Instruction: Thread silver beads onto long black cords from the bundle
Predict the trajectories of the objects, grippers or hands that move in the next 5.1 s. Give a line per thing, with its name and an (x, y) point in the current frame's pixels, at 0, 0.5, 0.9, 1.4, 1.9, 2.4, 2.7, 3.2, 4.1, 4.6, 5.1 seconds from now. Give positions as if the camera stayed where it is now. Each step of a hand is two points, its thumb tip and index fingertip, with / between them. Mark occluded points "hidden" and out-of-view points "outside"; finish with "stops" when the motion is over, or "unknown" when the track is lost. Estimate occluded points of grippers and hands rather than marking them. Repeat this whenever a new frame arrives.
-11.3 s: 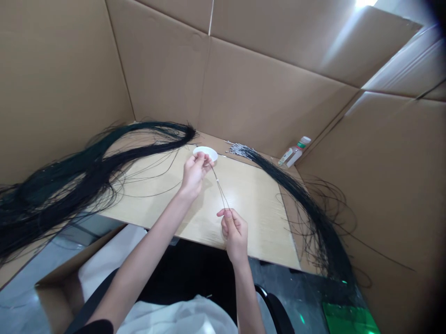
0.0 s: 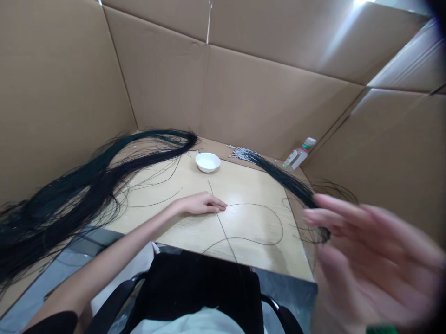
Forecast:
long black cord: (265, 208) (267, 210) (269, 214) (267, 209) (229, 240) (229, 239) (229, 238) (231, 235) (230, 231) (228, 226) (225, 222)
left hand: (219, 213)/(228, 209) (215, 207)/(229, 204) (216, 205)/(231, 200) (222, 191)/(227, 180) (223, 199)/(225, 189) (222, 198)/(215, 181) (222, 198)/(218, 183) (222, 189)/(222, 188) (221, 181)/(222, 181) (224, 179)/(225, 180) (226, 181)/(227, 184)

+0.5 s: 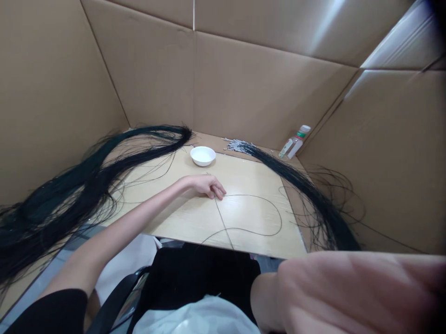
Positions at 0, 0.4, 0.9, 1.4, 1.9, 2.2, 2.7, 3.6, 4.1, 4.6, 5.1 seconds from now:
long black cord: (263, 199) (265, 203) (264, 198) (228, 231) (228, 229) (227, 228) (229, 225) (228, 221) (225, 217) (223, 213) (226, 216)
left hand: (212, 200)/(226, 196) (213, 197)/(227, 192) (218, 183)/(223, 173) (220, 192)/(221, 181) (219, 190)/(212, 174) (218, 190)/(214, 176) (219, 181)/(219, 181) (217, 174)/(218, 174) (220, 172)/(221, 173) (221, 173)/(223, 177) (221, 173)/(222, 179)

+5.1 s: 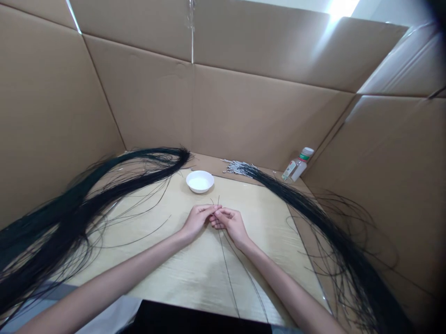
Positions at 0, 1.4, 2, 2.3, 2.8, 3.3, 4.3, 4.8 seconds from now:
long black cord: (226, 263) (252, 256) (251, 256) (252, 256) (258, 268) (256, 268) stops
small silver bead: hidden hidden hidden (204, 180) (227, 205) (226, 205) stops
left hand: (219, 206)/(221, 212) (215, 185)/(217, 187) (205, 178)/(205, 174) (207, 181)/(206, 182) (228, 205)/(226, 202) (228, 207)/(226, 205) stops
right hand: (214, 212)/(212, 217) (239, 199)/(236, 203) (233, 205)/(231, 210) (236, 205)/(233, 211) (242, 218)/(238, 213) (240, 218)/(236, 213) (234, 218)/(233, 213) (234, 216)/(233, 210)

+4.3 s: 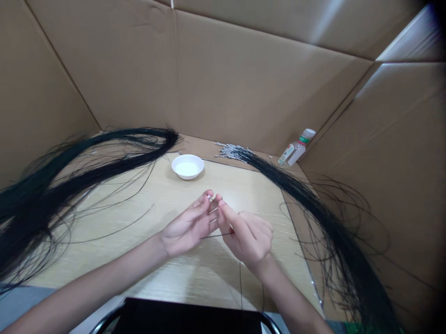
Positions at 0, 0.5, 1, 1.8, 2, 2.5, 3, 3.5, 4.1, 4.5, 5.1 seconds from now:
long black cord: (240, 269) (241, 269) (239, 269) (236, 269) (235, 269) (234, 269) (233, 270) (230, 267) (229, 261) (238, 260) (231, 247)
right hand: (221, 209)/(220, 205) (221, 208)/(220, 201) (218, 211)/(215, 207) (215, 209)/(214, 212) (216, 209)/(215, 214) (216, 210)/(212, 208) (217, 208)/(214, 203) (216, 205)/(213, 203) (223, 195)/(215, 196) (221, 199)/(218, 206) (234, 195)/(223, 204)

